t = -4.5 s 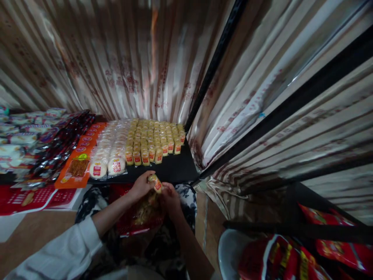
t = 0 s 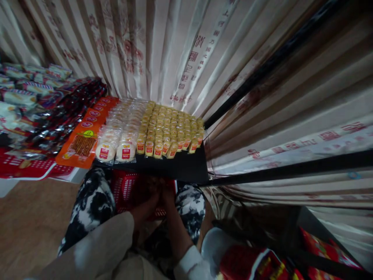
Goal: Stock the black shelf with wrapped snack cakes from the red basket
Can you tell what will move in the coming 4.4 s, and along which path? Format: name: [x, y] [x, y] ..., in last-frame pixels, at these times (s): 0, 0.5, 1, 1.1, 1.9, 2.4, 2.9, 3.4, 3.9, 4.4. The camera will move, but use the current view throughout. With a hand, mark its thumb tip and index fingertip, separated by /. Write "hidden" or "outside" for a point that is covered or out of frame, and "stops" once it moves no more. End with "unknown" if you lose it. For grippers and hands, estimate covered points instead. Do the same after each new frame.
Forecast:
yellow wrapped snack cake: hidden hidden [159, 185] [161, 187] [179, 179] [191, 164] [198, 150] [205, 145] [201, 147] [204, 144]

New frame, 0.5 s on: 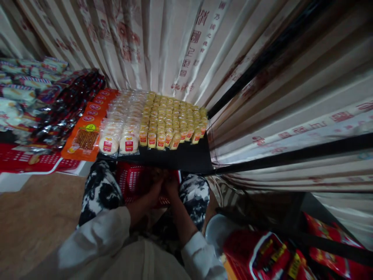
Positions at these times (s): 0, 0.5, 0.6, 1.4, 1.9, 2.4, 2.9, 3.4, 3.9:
yellow wrapped snack cake: hidden [164, 175] [165, 177] [183, 169] [195, 154] [202, 140] [209, 134] [204, 137] [208, 134]
right hand: [164, 178]/[163, 177] [169, 181]/[168, 176] [171, 181]/[171, 174] [188, 173]/[187, 166] [200, 157]/[201, 150] [209, 149]/[213, 142] [213, 143]/[217, 135] [206, 143]/[209, 135] [202, 143]/[206, 135]

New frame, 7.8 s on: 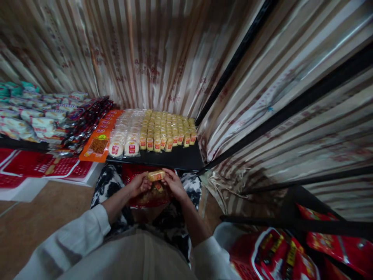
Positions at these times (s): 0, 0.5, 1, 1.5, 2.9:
yellow wrapped snack cake: [156, 176] [166, 169] [182, 153] [188, 145] [184, 139]
left hand: [149, 173]/[153, 178] [164, 164]/[163, 168] [181, 153]/[180, 150] [188, 145]/[190, 143] [185, 148]/[185, 144]
right hand: [163, 175]/[162, 171] [170, 170]/[169, 171] [184, 161]/[185, 155] [186, 152]/[189, 147] [184, 149]/[184, 144]

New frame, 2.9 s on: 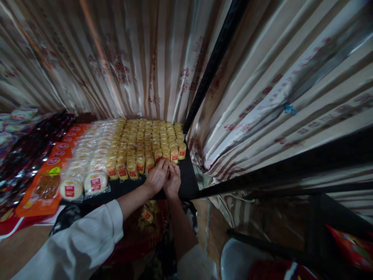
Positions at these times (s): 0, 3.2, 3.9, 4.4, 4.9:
yellow wrapped snack cake: hidden [132, 207] [152, 191] [162, 167] [159, 161]
right hand: [169, 170]/[168, 162] [133, 225]/[133, 213] [148, 203]/[154, 187] [160, 174]/[166, 165] [159, 170]/[161, 167]

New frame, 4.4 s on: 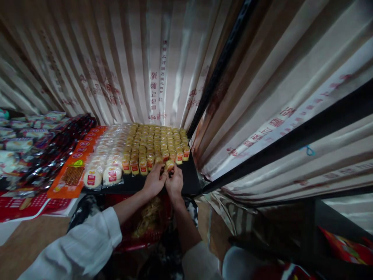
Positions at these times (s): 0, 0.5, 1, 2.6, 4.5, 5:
yellow wrapped snack cake: hidden hidden hidden hidden [150, 200] [144, 209]
left hand: [165, 172]/[166, 165] [162, 176]/[166, 170] [165, 173]/[167, 165] [151, 201]/[153, 203] [149, 215]/[154, 206] [138, 208]/[138, 200]

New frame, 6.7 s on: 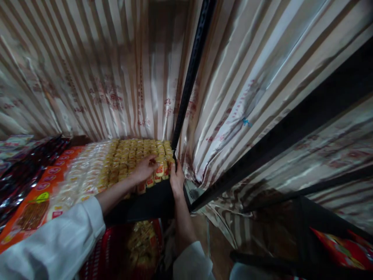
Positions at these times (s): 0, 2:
right hand: [174, 164]/[178, 159] [170, 155]/[173, 151]

